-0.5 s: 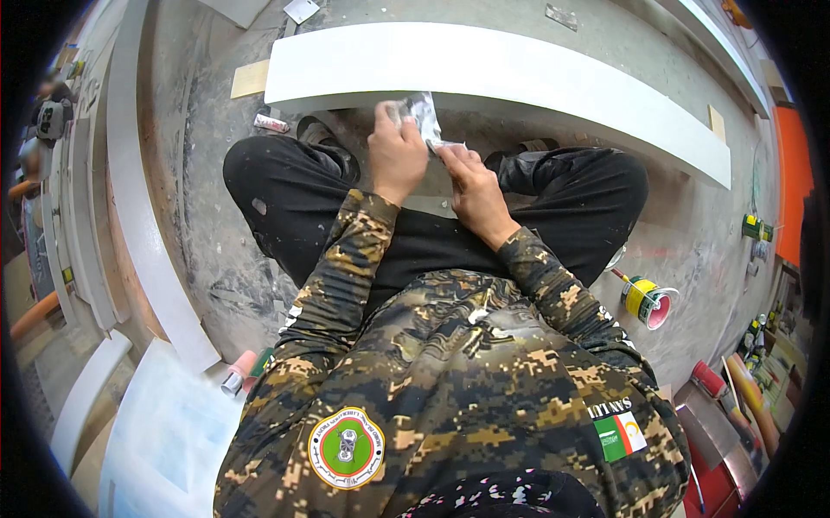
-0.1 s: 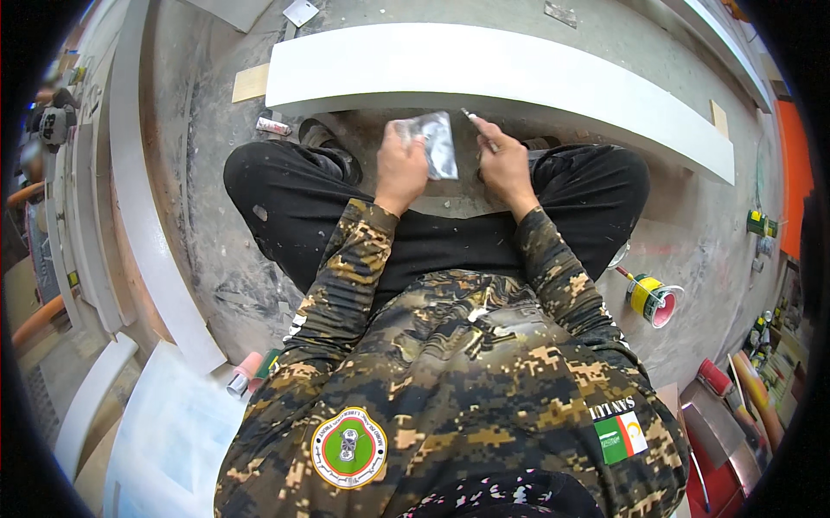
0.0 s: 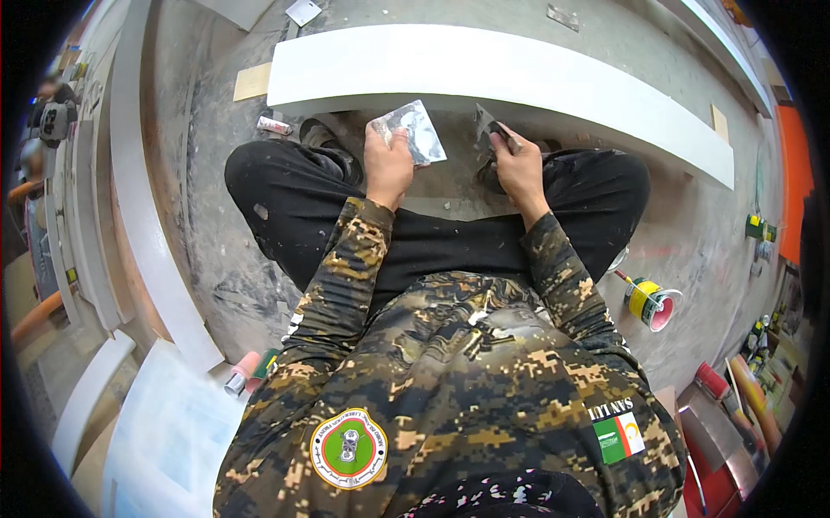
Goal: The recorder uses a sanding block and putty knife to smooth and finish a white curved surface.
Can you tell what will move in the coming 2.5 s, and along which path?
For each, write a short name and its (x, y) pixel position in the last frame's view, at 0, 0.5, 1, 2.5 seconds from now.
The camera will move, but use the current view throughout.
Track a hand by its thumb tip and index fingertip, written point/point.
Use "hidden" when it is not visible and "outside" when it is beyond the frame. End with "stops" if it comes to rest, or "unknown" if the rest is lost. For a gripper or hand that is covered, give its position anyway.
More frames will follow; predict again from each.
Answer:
wide metal putty scraper: (409, 133) (417, 125) (433, 130) (414, 136)
small metal putty scraper: (493, 132) (458, 159) (488, 137) (458, 156)
left hand: (402, 129)/(397, 122) (421, 126)/(409, 112) (429, 131)/(419, 111) (411, 130)/(397, 117)
right hand: (488, 137)/(488, 125) (459, 143)/(460, 141) (490, 130)/(493, 134) (465, 167)/(458, 149)

